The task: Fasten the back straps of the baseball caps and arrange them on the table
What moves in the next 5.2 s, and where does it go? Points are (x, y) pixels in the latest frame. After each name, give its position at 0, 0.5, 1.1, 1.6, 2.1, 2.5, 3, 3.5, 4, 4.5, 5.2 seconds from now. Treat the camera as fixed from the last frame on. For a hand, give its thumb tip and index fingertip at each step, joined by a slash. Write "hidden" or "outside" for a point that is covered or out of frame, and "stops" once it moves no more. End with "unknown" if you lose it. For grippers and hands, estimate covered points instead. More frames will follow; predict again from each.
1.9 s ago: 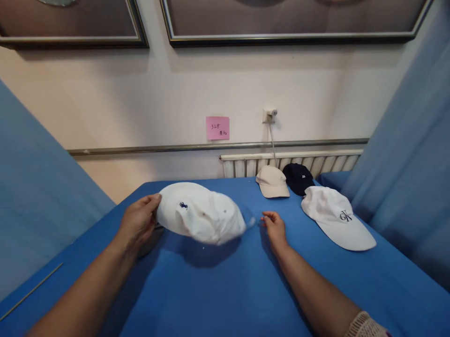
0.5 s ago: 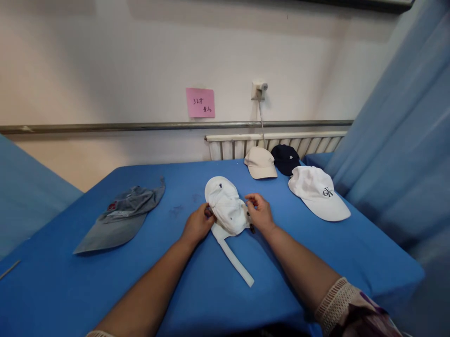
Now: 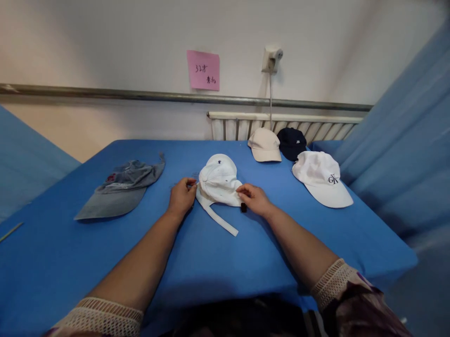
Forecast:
left hand: (196, 184)/(196, 181) (219, 221)/(221, 217) (216, 218)/(223, 207) (213, 206)/(215, 198) (203, 204)/(207, 198) (207, 206)/(204, 207) (216, 209)/(206, 216) (220, 231)/(225, 229) (226, 216)/(225, 218) (225, 206)/(226, 209) (226, 207)/(227, 212)
right hand: (238, 195)/(235, 193) (244, 215)/(238, 207) (240, 216)/(235, 204) (241, 207)/(236, 206) (242, 205)/(239, 203) (221, 213)/(223, 200) (222, 209)/(225, 204) (229, 202)/(229, 198) (239, 193)/(239, 192) (235, 197)/(236, 197) (235, 198)/(235, 198)

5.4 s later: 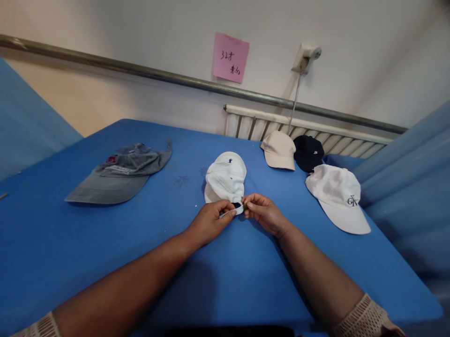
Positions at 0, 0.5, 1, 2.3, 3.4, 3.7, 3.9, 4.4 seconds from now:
right hand: (247, 205)/(247, 205) (246, 206)/(245, 205) (244, 208)/(244, 205) (240, 212)/(239, 208) (241, 206)/(243, 205) (241, 206)/(244, 204) (240, 209)/(240, 205) (246, 201)/(241, 204)

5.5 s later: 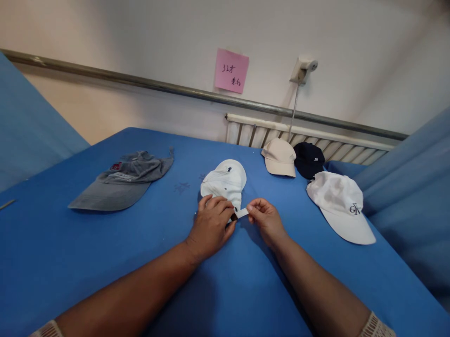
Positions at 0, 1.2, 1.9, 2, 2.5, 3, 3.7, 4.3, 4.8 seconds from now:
left hand: (234, 220)/(237, 215) (231, 220)/(235, 215) (228, 213)/(230, 207) (227, 212)/(229, 206) (227, 215)/(229, 207) (231, 217)/(230, 219) (231, 218)/(231, 220) (233, 220)/(231, 223) (233, 221)/(232, 224)
right hand: (246, 206)/(249, 209) (245, 205)/(250, 205) (246, 206)/(250, 201) (240, 213)/(243, 200) (236, 210)/(233, 216) (238, 214)/(238, 210) (236, 214)/(241, 213) (232, 216)/(241, 217) (233, 216)/(241, 217)

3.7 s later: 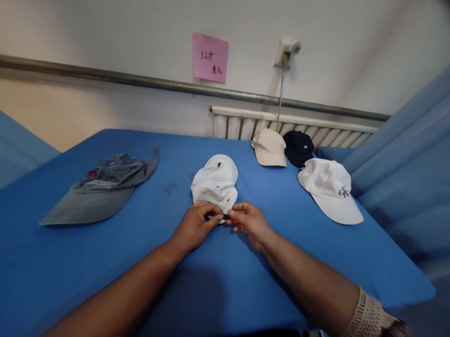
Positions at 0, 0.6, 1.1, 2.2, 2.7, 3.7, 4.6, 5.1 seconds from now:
pale white baseball cap with small navy logo: (214, 183) (216, 184) (215, 184) (215, 186) (215, 186) (214, 190) (214, 195) (212, 189)
left hand: (222, 216)/(223, 219) (225, 218)/(224, 221) (224, 219)/(224, 222) (227, 215)/(224, 205) (225, 217)/(222, 202) (215, 207)/(218, 202) (221, 220)/(219, 208) (221, 219)/(220, 202)
right hand: (227, 212)/(233, 210) (223, 215)/(234, 214) (223, 214)/(233, 214) (222, 214)/(233, 212) (226, 211)/(228, 212) (232, 210)/(225, 207) (232, 212)/(231, 220) (231, 214)/(226, 217)

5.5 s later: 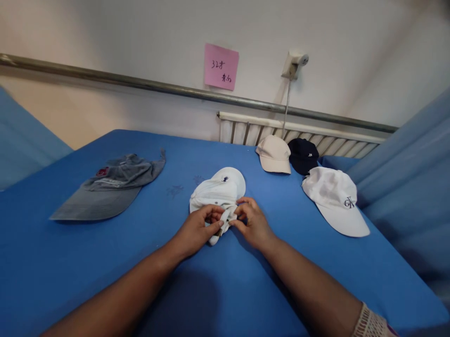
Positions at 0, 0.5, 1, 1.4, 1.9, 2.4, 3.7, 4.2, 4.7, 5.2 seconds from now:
left hand: (225, 222)/(226, 215) (224, 224)/(228, 218) (228, 231)/(224, 226) (225, 229)/(227, 220) (221, 226)/(227, 224) (224, 221)/(228, 222) (221, 218)/(226, 218) (221, 218)/(227, 220) (223, 224)/(232, 215) (222, 214)/(223, 211)
right hand: (232, 221)/(234, 216) (232, 219)/(236, 221) (234, 218)/(237, 221) (235, 217)/(238, 221) (236, 215)/(239, 220) (237, 214)/(239, 218) (237, 212)/(238, 215) (237, 214)/(236, 216) (237, 209)/(242, 213) (237, 214)/(237, 207)

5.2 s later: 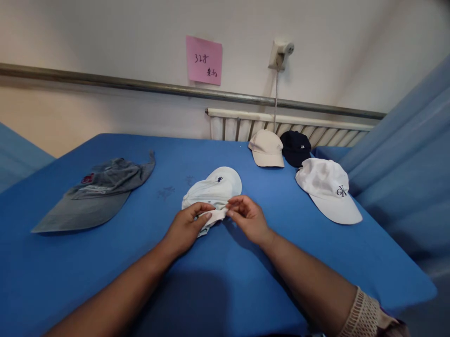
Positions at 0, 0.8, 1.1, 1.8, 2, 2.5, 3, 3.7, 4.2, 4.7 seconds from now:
pale white baseball cap with small navy logo: (212, 195) (212, 196) (213, 197) (212, 197) (212, 197) (211, 195) (221, 202) (220, 208) (221, 209) (219, 213)
left hand: (213, 214)/(215, 211) (218, 224)/(220, 217) (216, 219)/(219, 220) (212, 220)/(216, 215) (213, 223)/(217, 217) (210, 226)/(217, 222) (209, 222)/(210, 210) (206, 211)/(203, 212) (221, 222)/(221, 210) (203, 211)/(196, 212)
right hand: (228, 213)/(228, 205) (223, 216)/(220, 219) (221, 223)/(223, 222) (226, 223)/(219, 219) (223, 226)/(224, 223) (225, 225)/(226, 221) (243, 211)/(242, 210) (231, 216)/(228, 205) (225, 214)/(223, 215) (243, 206)/(240, 207)

